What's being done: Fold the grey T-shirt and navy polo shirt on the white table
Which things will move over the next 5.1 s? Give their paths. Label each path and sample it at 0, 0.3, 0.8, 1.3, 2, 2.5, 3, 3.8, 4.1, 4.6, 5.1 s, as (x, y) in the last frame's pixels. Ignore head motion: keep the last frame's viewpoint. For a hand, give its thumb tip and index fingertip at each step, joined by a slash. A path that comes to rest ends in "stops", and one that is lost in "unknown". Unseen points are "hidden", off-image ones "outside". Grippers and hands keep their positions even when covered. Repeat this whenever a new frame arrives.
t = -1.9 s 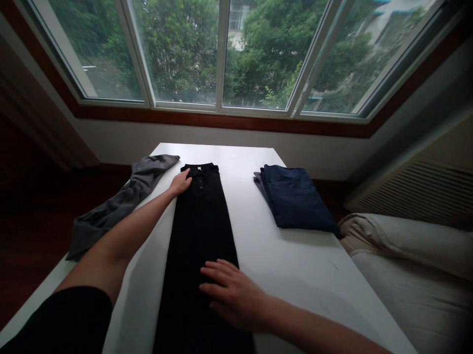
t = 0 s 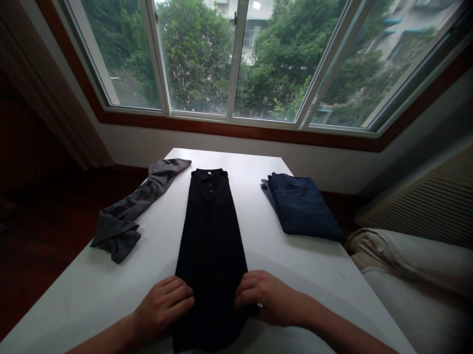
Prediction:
dark navy polo shirt: (211, 239) (211, 241) (213, 252) (210, 224) (209, 226) (211, 228) (209, 226) (227, 257) (260, 311) (303, 155) (307, 210)
left hand: (189, 309)/(198, 307) (183, 315)/(191, 313) outside (195, 188)/(192, 188) (200, 202)/(202, 195) (206, 224)/(208, 214) (186, 262)/(189, 262) (184, 244)/(186, 246) (209, 240)/(205, 243) (295, 130)/(289, 136) (308, 246)/(307, 249)
right hand: (249, 318)/(235, 316) (247, 300)/(235, 297) outside (234, 186)/(232, 189) (223, 200)/(223, 192) (224, 258)/(222, 234) (237, 258)/(230, 253) (285, 264)/(273, 260) (337, 288)/(329, 287) (378, 144)/(369, 142) (361, 248)/(354, 248)

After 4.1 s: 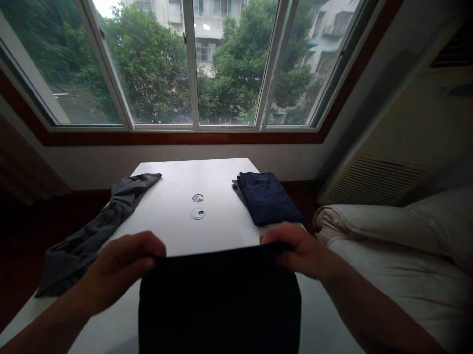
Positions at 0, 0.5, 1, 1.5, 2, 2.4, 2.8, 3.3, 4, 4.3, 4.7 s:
dark navy polo shirt: (220, 300) (251, 155) (270, 201) stops
grey printed T-shirt: (100, 226) (100, 226) (100, 226) (100, 226) (100, 226) (83, 239) (108, 236) (164, 255) (179, 258) (179, 258) (175, 246)
left hand: (158, 246)/(160, 250) (228, 135)/(226, 140) (269, 232)/(269, 235) (226, 229)/(229, 227) (160, 216)/(162, 212) (110, 221)/(106, 220) (149, 219)/(150, 218) (205, 302)/(212, 290) (181, 230)/(176, 218) (171, 230)/(175, 217) (159, 224)/(157, 211)
right hand: (267, 257)/(263, 258) (291, 140)/(287, 138) (307, 223)/(304, 224) (257, 208)/(259, 198) (215, 216)/(215, 207) (211, 218)/(209, 211) (210, 221)/(208, 213) (198, 219)/(195, 215) (202, 216)/(202, 218) (220, 209)/(218, 212) (229, 204)/(226, 200)

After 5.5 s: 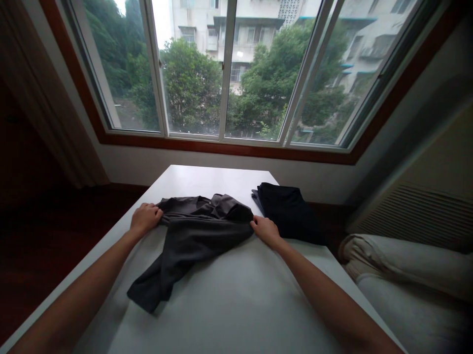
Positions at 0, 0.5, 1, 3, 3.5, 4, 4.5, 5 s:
grey printed T-shirt: (197, 236) (195, 238) (200, 234) hidden hidden (217, 245) (208, 202) (214, 161)
left hand: (164, 212)/(161, 218) (171, 211)/(163, 203) (133, 204)/(128, 199) unknown
right hand: (252, 222)/(253, 225) (225, 215)/(226, 206) (260, 194)/(258, 191) unknown

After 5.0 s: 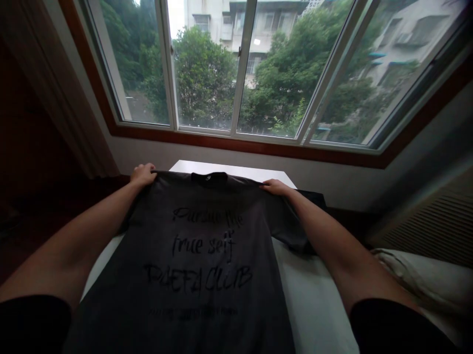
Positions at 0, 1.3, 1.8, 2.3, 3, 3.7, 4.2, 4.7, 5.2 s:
grey printed T-shirt: (201, 265) (204, 243) (204, 243) (205, 243) (206, 239) (204, 240) (207, 241) (202, 241) (203, 239)
left hand: (159, 175)/(155, 171) (186, 189)/(183, 184) (214, 203)/(214, 197) (259, 214)/(258, 205) (229, 206)/(229, 203) (237, 210)/(240, 210) (212, 200)/(214, 200) (155, 187)/(154, 193) (162, 180)/(161, 174)
right hand: (261, 187)/(261, 188) (228, 193)/(230, 188) (256, 206)/(259, 197) (268, 186)/(268, 185) (249, 194)/(247, 190) (243, 193)/(240, 188) (237, 192)/(241, 189) stops

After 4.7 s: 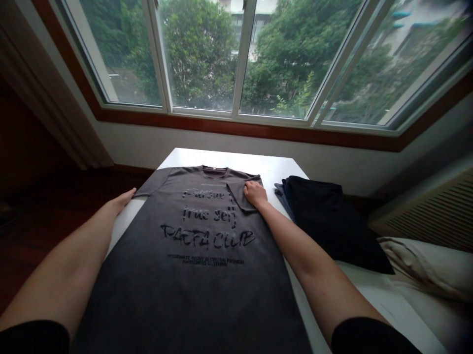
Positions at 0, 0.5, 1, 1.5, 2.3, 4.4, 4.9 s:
grey printed T-shirt: (205, 244) (206, 243) (206, 243) (205, 245) (205, 245) (184, 256) (207, 247)
left hand: (145, 185)/(145, 191) (153, 176)/(152, 168) (180, 193)/(177, 188) (196, 202)/(197, 194) unknown
right hand: (245, 187)/(245, 186) (245, 187)/(245, 186) (246, 187)/(246, 186) (256, 181)/(256, 179) (249, 174)/(250, 175) (221, 178)/(219, 176) (246, 170)/(243, 166)

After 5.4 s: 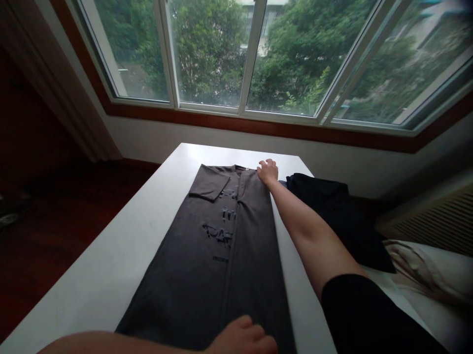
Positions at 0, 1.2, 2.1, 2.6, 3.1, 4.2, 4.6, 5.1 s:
grey printed T-shirt: (223, 242) (220, 241) (220, 247) (220, 247) (226, 248) (244, 256) (248, 258) (248, 265)
left hand: outside/(260, 353) (216, 349)/(212, 344) (184, 256)/(192, 252) (176, 197)/(179, 196) (204, 179)/(202, 178) (239, 186)/(237, 186) (243, 190)/(240, 190) (235, 205)/(238, 196)
right hand: (257, 168)/(259, 166) (250, 168)/(253, 168) (221, 188)/(222, 183) (106, 353)/(126, 318) outside/(160, 347) outside outside outside

